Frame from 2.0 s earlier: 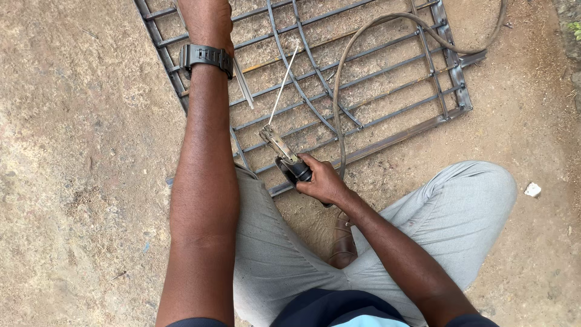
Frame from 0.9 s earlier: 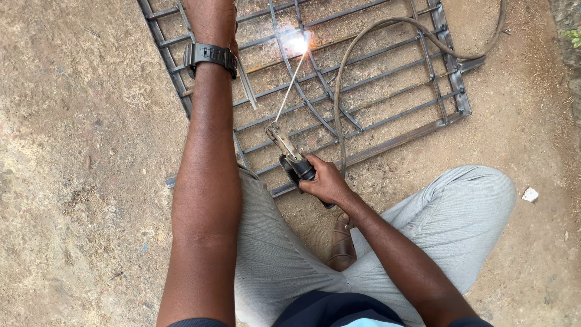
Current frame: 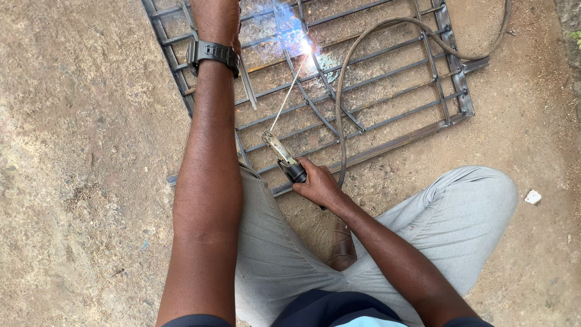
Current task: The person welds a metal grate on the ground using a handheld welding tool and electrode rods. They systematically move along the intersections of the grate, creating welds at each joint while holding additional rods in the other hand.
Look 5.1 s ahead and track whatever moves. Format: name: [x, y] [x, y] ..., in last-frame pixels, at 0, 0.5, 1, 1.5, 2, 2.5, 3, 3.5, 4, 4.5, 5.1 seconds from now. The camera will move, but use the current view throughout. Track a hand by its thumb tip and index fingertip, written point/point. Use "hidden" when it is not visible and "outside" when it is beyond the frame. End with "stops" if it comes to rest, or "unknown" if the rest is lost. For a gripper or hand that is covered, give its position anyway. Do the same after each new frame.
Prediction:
black welding electrode holder: [289, 165] [280, 175] [281, 177] [280, 174] [277, 174] [276, 172] [272, 109] [273, 97] [271, 93] [266, 94] [257, 112]
bundle of gray electrode rods: [242, 71] [245, 75] [245, 77] [246, 77] [248, 76] [246, 75] [238, 79] [216, 19] [219, 15] stops
left hand: outside/[231, 7] outside/[234, 6] outside/[234, 6] outside/[235, 3] outside/[235, 1] outside outside outside outside outside outside
right hand: [297, 188]/[300, 159] [294, 197]/[288, 165] [294, 198]/[289, 169] [290, 196]/[287, 171] [284, 197]/[284, 168] [283, 196]/[282, 166] [277, 129]/[280, 100] [276, 117]/[280, 89] [273, 114]/[276, 91] [266, 113]/[269, 94] [259, 130]/[260, 98]

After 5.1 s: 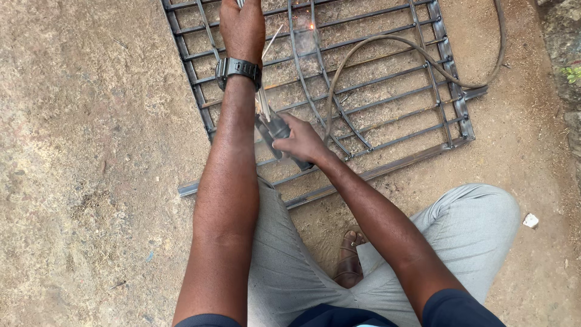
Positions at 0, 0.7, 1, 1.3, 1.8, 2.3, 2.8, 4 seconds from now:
black welding electrode holder: [277, 128] [272, 127] [270, 126] [269, 126] [268, 125] [277, 104] outside [269, 42]
bundle of gray electrode rods: [248, 35] [246, 34] [246, 35] [245, 35] [243, 37] [191, 35] [136, 54] [176, 63]
left hand: outside outside outside outside outside outside/[192, 5] [132, 51]/[151, 47] [168, 53]/[185, 57]
right hand: [279, 145]/[279, 115] [275, 143]/[277, 119] [273, 143]/[275, 118] [272, 142]/[272, 122] [270, 143]/[272, 121] [279, 128]/[282, 99] [403, 23]/outside [271, 61]/[275, 43]

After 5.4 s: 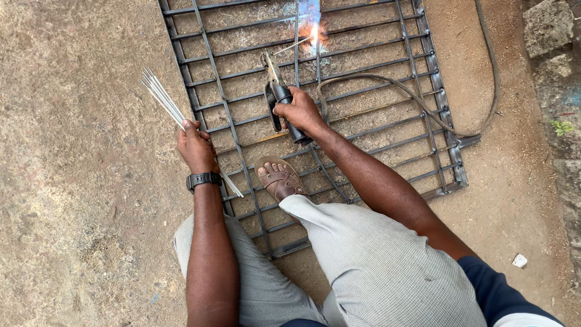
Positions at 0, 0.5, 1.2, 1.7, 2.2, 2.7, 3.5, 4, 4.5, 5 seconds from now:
black welding electrode holder: [281, 94] [268, 101] [263, 109] [264, 103] [264, 103] [265, 68] [291, 52] [292, 52] [292, 44] [288, 41]
bundle of gray electrode rods: [192, 133] [187, 134] [185, 136] [180, 139] [180, 140] [164, 149] [134, 180] [143, 176] stops
left hand: [185, 122]/[199, 124] [181, 124]/[195, 126] [179, 124]/[193, 128] [173, 127]/[188, 130] [173, 127]/[188, 132] [155, 137]/[170, 138] [127, 170]/[141, 170] [137, 164]/[150, 166] stops
right hand: [277, 111]/[283, 91] [269, 121]/[271, 97] [263, 128]/[266, 107] [262, 122]/[263, 103] [261, 121]/[262, 104] [265, 89]/[270, 64] [292, 69]/[294, 52] [292, 69]/[295, 51] [290, 60]/[293, 43] [288, 60]/[290, 37]

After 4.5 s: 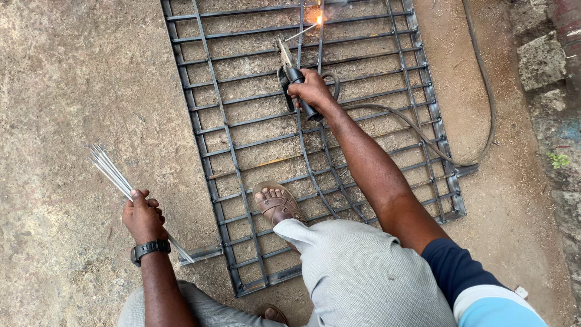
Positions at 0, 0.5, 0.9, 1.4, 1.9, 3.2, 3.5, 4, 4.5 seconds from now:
black welding electrode holder: [293, 76] [289, 74] [275, 88] [276, 84] [272, 84] [261, 70] [259, 70] [253, 69] [289, 45]
bundle of gray electrode rods: [139, 203] [140, 206] [144, 205] [142, 207] [139, 210] hidden hidden hidden outside
left hand: [134, 192]/[147, 193] [133, 194]/[146, 196] [139, 190]/[151, 192] [135, 193]/[148, 195] [133, 195]/[146, 197] outside/[4, 220] [10, 140]/[22, 150] [48, 103]/[43, 114] [31, 7]/[21, 12]
right hand: [291, 92]/[294, 75] [288, 92]/[291, 70] [276, 104]/[278, 84] [277, 101]/[280, 82] [272, 100]/[273, 83] [263, 93]/[264, 65] [263, 90]/[262, 65] [253, 88]/[254, 60] [293, 65]/[295, 36]

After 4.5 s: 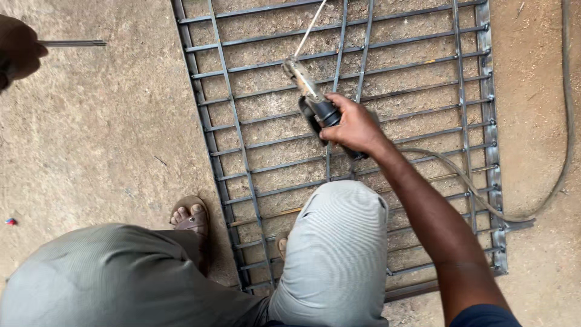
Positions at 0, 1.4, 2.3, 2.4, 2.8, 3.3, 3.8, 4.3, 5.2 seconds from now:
black welding electrode holder: [321, 109] [323, 66] [326, 61] [326, 61] [323, 62] [322, 59] [306, 76] [306, 75] [306, 68]
bundle of gray electrode rods: [44, 44] outside outside outside outside outside outside stops
left hand: [37, 61]/[28, 67] outside outside outside outside outside stops
right hand: [324, 137]/[329, 95] [321, 88]/[331, 71] [320, 83]/[329, 69] [319, 82]/[329, 68] [317, 84]/[327, 69] [317, 82]/[327, 62] [304, 94]/[313, 76] [302, 92]/[311, 75] [300, 87]/[310, 68]

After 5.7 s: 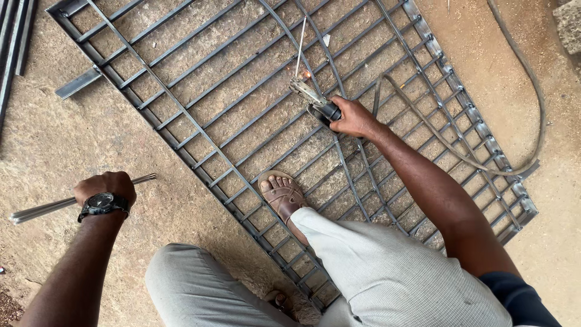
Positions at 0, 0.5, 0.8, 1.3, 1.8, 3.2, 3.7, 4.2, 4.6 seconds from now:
black welding electrode holder: [323, 106] [321, 100] [322, 99] [321, 99] [320, 99] [308, 116] [306, 114] [302, 82] [296, 57]
bundle of gray electrode rods: [84, 198] [85, 203] [84, 203] [85, 199] [87, 199] [89, 193] [88, 198] [92, 209] [100, 213]
left hand: [123, 189]/[114, 200] [119, 191]/[114, 202] [118, 191]/[114, 202] [120, 189]/[114, 199] [123, 193]/[114, 199] [125, 185]/[115, 192] [124, 190]/[115, 197] [126, 200]/[119, 209] [130, 205]/[123, 210]
right hand: [334, 125]/[331, 103] [331, 120]/[329, 99] [331, 118]/[328, 98] [330, 118]/[329, 95] [329, 119]/[327, 96] [319, 134]/[315, 114] [316, 133]/[313, 114] [314, 103]/[309, 78] [309, 76]/[304, 52]

